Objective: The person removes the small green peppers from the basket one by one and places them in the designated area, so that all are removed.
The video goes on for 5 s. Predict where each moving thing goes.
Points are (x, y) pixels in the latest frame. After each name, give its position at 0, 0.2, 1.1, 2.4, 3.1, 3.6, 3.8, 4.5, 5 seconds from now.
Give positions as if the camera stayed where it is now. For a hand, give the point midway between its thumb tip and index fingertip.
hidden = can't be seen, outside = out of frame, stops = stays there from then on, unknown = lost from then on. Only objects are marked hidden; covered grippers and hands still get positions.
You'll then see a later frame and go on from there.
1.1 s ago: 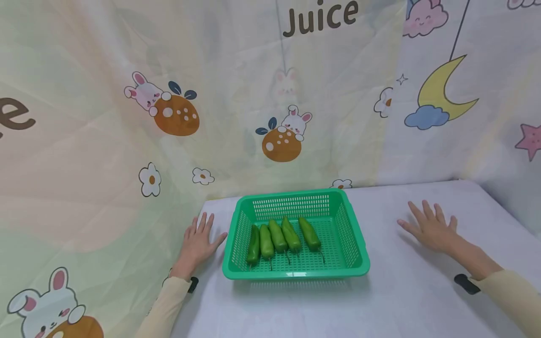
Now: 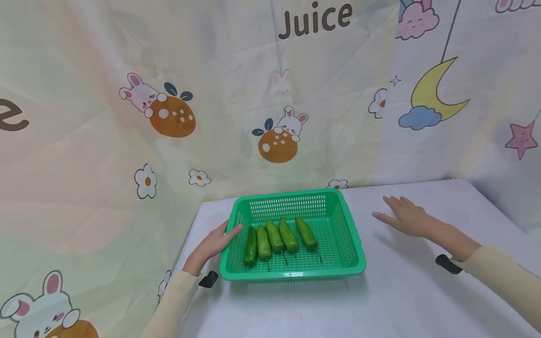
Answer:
right hand: (383, 208) (379, 205) (363, 198) (327, 198) (309, 203) (305, 215) (304, 219) (303, 229) (303, 232)

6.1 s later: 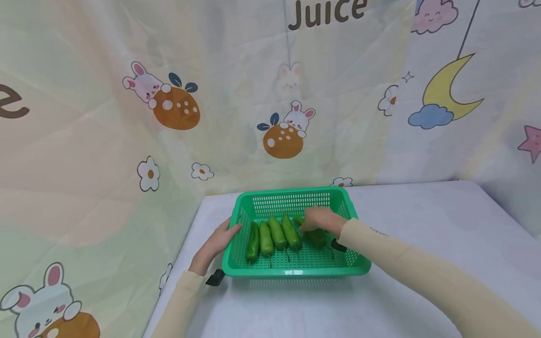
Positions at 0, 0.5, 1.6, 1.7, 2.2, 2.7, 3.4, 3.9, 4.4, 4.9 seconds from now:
small green pepper: (310, 232) (308, 229) (311, 218) (313, 217) (317, 211) (327, 207) (344, 200) (357, 204) (369, 202) (379, 209)
right hand: (306, 230) (307, 225) (310, 215) (312, 216) (315, 209) (326, 205) (344, 199) (357, 202) (370, 201) (380, 208)

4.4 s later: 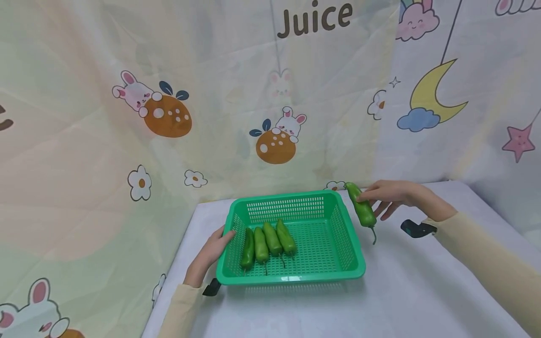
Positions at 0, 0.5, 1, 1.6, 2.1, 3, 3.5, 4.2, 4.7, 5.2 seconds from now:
small green pepper: (361, 205) (371, 211) (374, 224) (370, 228) (372, 230) (367, 229) stops
right hand: (362, 203) (372, 210) (376, 222) (372, 227) (372, 226) (367, 226) (366, 223) (363, 218) (362, 211) (358, 200)

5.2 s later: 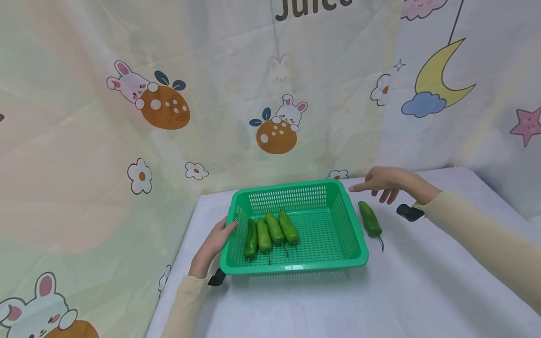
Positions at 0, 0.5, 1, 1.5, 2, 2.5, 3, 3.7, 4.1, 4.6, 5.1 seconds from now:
right hand: (361, 190) (344, 182) (330, 183) (315, 193) (304, 206) (296, 218) (291, 222) (288, 226) (285, 228) (286, 229) (292, 228)

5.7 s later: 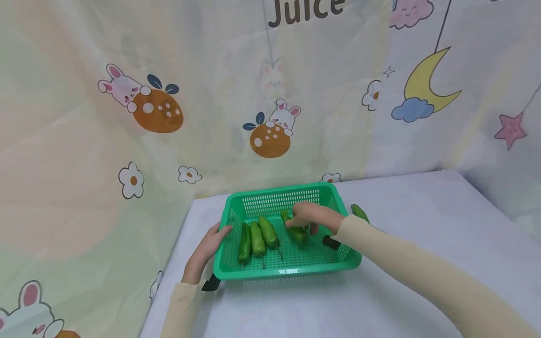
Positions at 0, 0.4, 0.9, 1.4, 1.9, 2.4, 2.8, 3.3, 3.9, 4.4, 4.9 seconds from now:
small green pepper: (293, 227) (296, 224) (298, 217) (303, 214) (311, 209) (317, 206) (327, 207) (334, 205) (345, 204) (358, 206) (373, 209)
right hand: (294, 226) (298, 223) (301, 218) (304, 212) (314, 207) (319, 204) (328, 204) (337, 202) (350, 202) (361, 203) (376, 209)

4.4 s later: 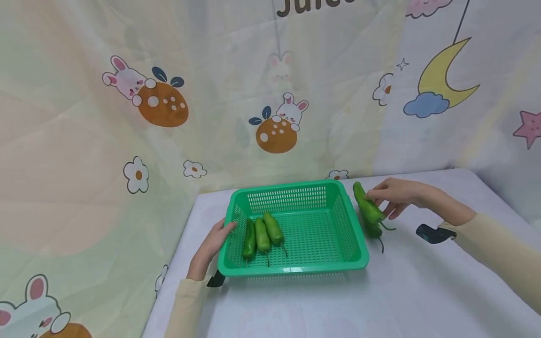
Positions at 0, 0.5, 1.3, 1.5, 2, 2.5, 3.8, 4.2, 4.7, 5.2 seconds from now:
small green pepper: (367, 205) (383, 209) (384, 218) stops
right hand: (370, 201) (385, 209) (389, 215) (389, 214) (389, 215) (391, 214) (388, 203) (381, 200) (371, 196) (361, 192)

